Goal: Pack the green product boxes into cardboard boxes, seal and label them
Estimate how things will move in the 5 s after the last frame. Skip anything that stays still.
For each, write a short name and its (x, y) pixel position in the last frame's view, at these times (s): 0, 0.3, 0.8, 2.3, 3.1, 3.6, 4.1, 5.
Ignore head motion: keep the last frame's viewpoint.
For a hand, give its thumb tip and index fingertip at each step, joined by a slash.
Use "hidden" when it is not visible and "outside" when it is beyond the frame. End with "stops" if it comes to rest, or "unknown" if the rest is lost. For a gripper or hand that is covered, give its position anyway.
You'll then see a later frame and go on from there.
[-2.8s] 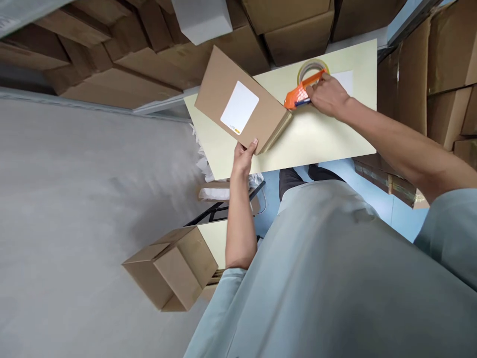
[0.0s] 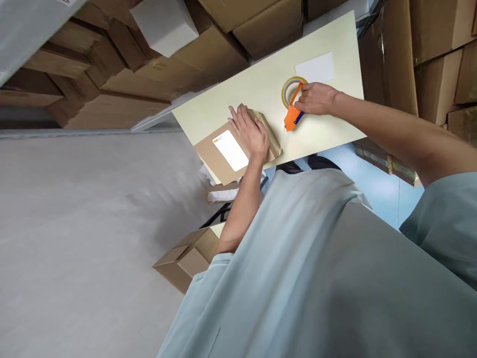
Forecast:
sealed brown cardboard box: (236, 149) (234, 150) (228, 151) (233, 150) (231, 152) (226, 141) (224, 133) (222, 102)
orange and blue tape dispenser: (294, 102) (294, 114) (291, 98) outside stops
left hand: (257, 118)/(248, 104) (257, 120)/(247, 103) (253, 120)/(245, 102) (249, 126)/(247, 111) (205, 137)/(200, 123) (186, 169)/(218, 157) (199, 138)/(205, 141) (214, 141)/(210, 139)
right hand: (298, 104)/(307, 113) (299, 127)/(296, 117) (283, 113)/(295, 100) (286, 145)/(292, 145) (285, 136)/(285, 137) (268, 133)/(264, 137) (236, 124)/(260, 126) (260, 122)/(263, 104)

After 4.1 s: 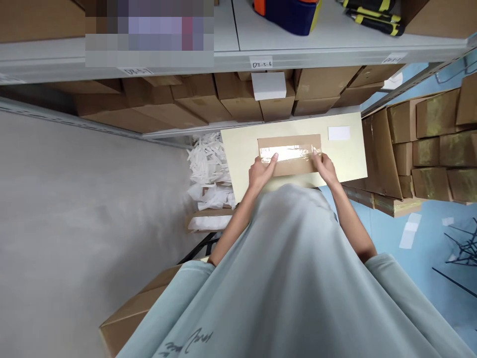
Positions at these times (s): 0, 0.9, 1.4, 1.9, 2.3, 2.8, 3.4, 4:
sealed brown cardboard box: (290, 155) (293, 137) (290, 141) stops
left hand: (277, 155)/(267, 159) (280, 160)/(271, 158) (282, 161)/(260, 147) (330, 137)/(328, 136) (327, 133)/(327, 135) (325, 134)/(327, 133) (327, 132)/(328, 132) (330, 132)/(329, 133)
right hand: (314, 150)/(314, 156) (322, 152)/(318, 143) (328, 154)/(325, 145) (341, 138)/(339, 136) (342, 136)/(341, 135) (345, 134)/(341, 134) (343, 135)/(342, 136) (349, 135)/(344, 136)

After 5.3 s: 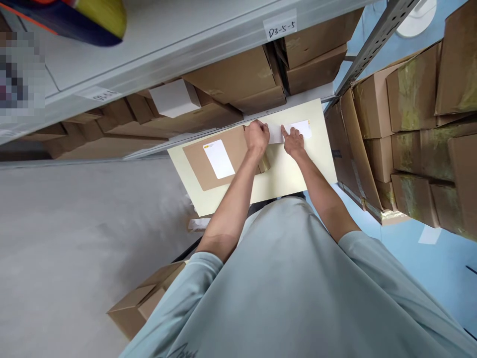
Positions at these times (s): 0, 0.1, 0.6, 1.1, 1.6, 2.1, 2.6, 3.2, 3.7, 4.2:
white label with yellow corner: (274, 133) (274, 134) (276, 137) (276, 137) (272, 138) (245, 165) (159, 201) (79, 229) (29, 250) (57, 264)
left hand: (264, 125)/(266, 129) (263, 126)/(266, 130) (268, 132)/(271, 136) (268, 132)/(270, 135) (264, 133)/(264, 139) (203, 188)/(213, 192) (148, 227)/(164, 224) (100, 244)/(105, 246) (47, 269)/(62, 263) (72, 264)/(80, 262)
right hand: (289, 144)/(283, 126) (288, 144)/(283, 126) (289, 143)/(282, 126) (288, 142)/(282, 126) (286, 137)/(283, 124) (270, 156)/(273, 146) (160, 216)/(185, 201) (81, 247)/(122, 225) (44, 262)/(96, 238) (49, 275)/(76, 266)

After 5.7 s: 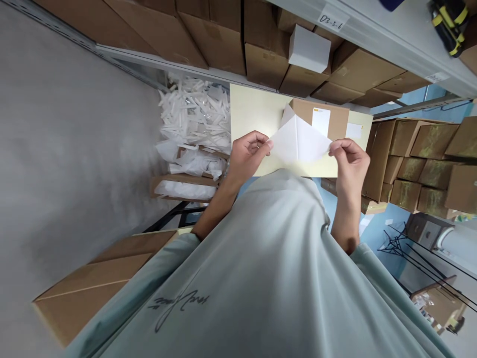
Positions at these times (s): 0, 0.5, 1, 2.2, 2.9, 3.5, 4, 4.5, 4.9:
white label with yellow corner: (312, 141) (349, 136) (342, 144) (367, 153) (379, 150) (374, 154) (376, 158) (356, 151) (351, 140)
white label backing paper: (284, 141) (200, 107) hidden hidden hidden hidden hidden hidden hidden
left hand: (276, 143)/(266, 147) (194, 93)/(191, 115) (273, 106)/(265, 95) (366, 147)/(354, 133) (382, 145)/(375, 135) unknown
right hand: (331, 141)/(329, 150) (364, 144)/(361, 149) (353, 147)/(347, 152) (380, 151)/(371, 157) (383, 159)/(375, 156) (376, 162)/(365, 166) (387, 160)/(376, 165) (352, 169)/(348, 171) (344, 165)/(340, 167)

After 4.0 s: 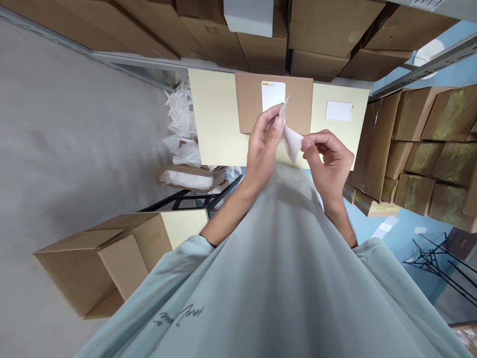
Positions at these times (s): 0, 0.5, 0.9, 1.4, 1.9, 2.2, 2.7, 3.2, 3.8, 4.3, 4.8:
white label with yellow corner: (290, 134) (283, 120) (274, 100) (260, 93) (259, 104) (265, 95) (268, 97) stops
right hand: (304, 136)/(298, 145) (279, 154)/(276, 157) (274, 149)/(274, 153) (278, 118)/(283, 126) (280, 119)/(283, 123) (281, 105)/(285, 109) (281, 103)/(286, 110) (280, 103)/(286, 109) (282, 105)/(285, 111) (278, 106)/(285, 109) (276, 100)/(274, 91)

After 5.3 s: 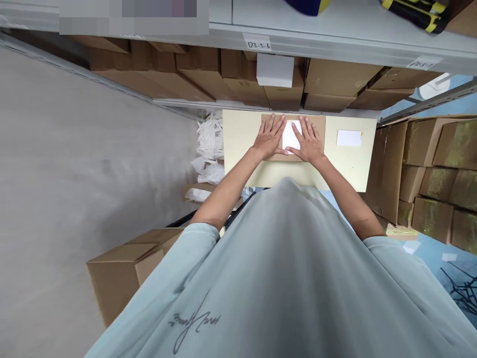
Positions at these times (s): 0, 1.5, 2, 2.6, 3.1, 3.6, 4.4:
sealed brown cardboard box: (292, 138) (292, 138) (292, 138) (292, 138) (292, 138) (289, 139) (311, 168)
left hand: (292, 154)/(287, 121) (302, 146)/(319, 143) (305, 145)/(321, 144) (303, 146)/(319, 145) (263, 138)/(272, 138) (261, 150)/(265, 149) (283, 179)/(281, 166)
right hand: (284, 145)/(292, 124) (298, 164)/(292, 159) (297, 168)/(297, 160) (304, 160)/(297, 161) (311, 154)/(309, 153) (327, 157)/(322, 155) (355, 186)/(346, 168)

